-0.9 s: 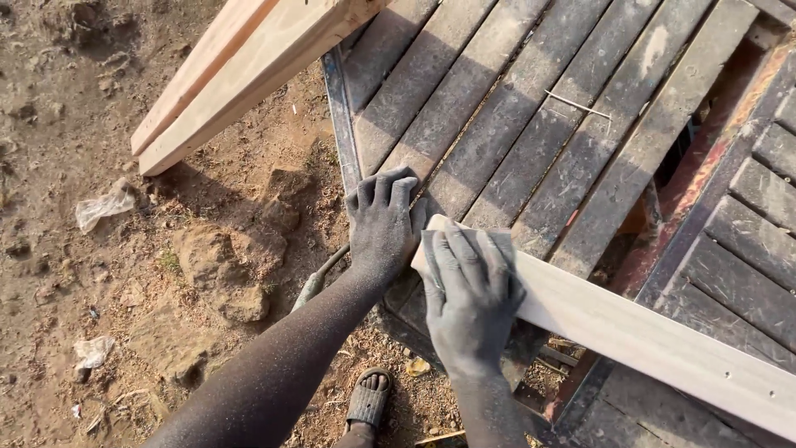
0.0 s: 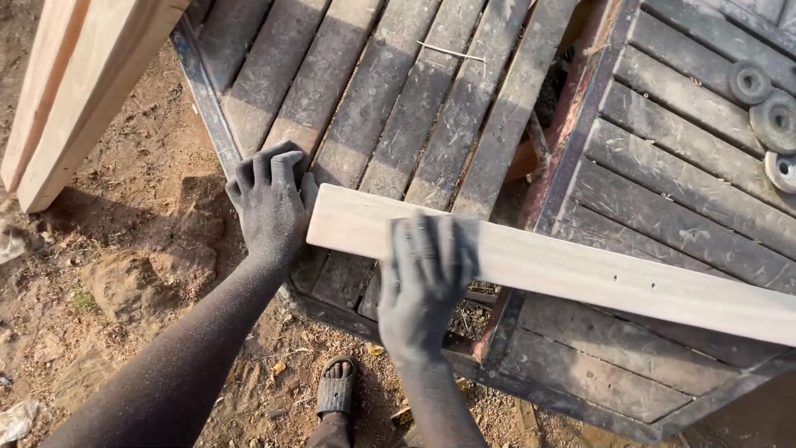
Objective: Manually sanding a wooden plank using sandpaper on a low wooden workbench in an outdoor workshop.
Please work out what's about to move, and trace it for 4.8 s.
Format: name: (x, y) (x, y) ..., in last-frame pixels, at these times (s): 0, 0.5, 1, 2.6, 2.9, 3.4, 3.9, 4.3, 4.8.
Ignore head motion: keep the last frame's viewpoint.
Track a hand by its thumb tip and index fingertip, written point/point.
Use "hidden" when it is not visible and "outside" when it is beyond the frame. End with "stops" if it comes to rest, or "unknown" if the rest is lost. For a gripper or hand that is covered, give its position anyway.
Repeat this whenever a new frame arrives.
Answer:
dark gray sandpaper piece: (434, 246) (467, 279) (561, 295) (698, 314) (739, 319) (731, 332) outside outside (749, 343)
left hand: (309, 177)/(297, 158) (306, 179)/(301, 159) (302, 178)/(298, 158) (372, 155)/(357, 166) (625, 249)/(603, 239) (715, 241)/(670, 247) (718, 250)/(671, 255) stops
right hand: (411, 255)/(425, 225) (433, 288)/(452, 262) (508, 304)/(522, 280) (647, 297)/(657, 282) (697, 324)/(706, 301) (697, 350)/(706, 326) outside (786, 359)/outside (709, 355)/(725, 332)

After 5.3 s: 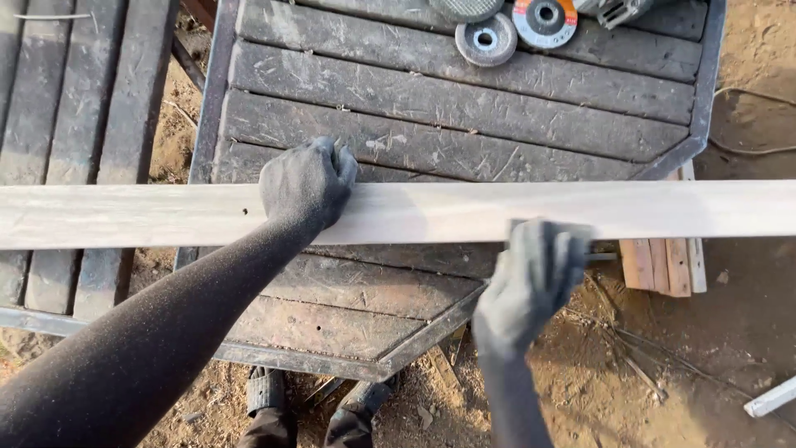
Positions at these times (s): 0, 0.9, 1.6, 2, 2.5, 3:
dark gray sandpaper piece: (550, 243) (549, 251) (653, 246) (624, 218) (613, 204) (542, 195)
right hand: (506, 249)/(517, 228) (516, 262)/(518, 242) (619, 239)/(632, 228) (594, 211)/(603, 195) (583, 205)/(583, 189) (519, 212)/(512, 192)

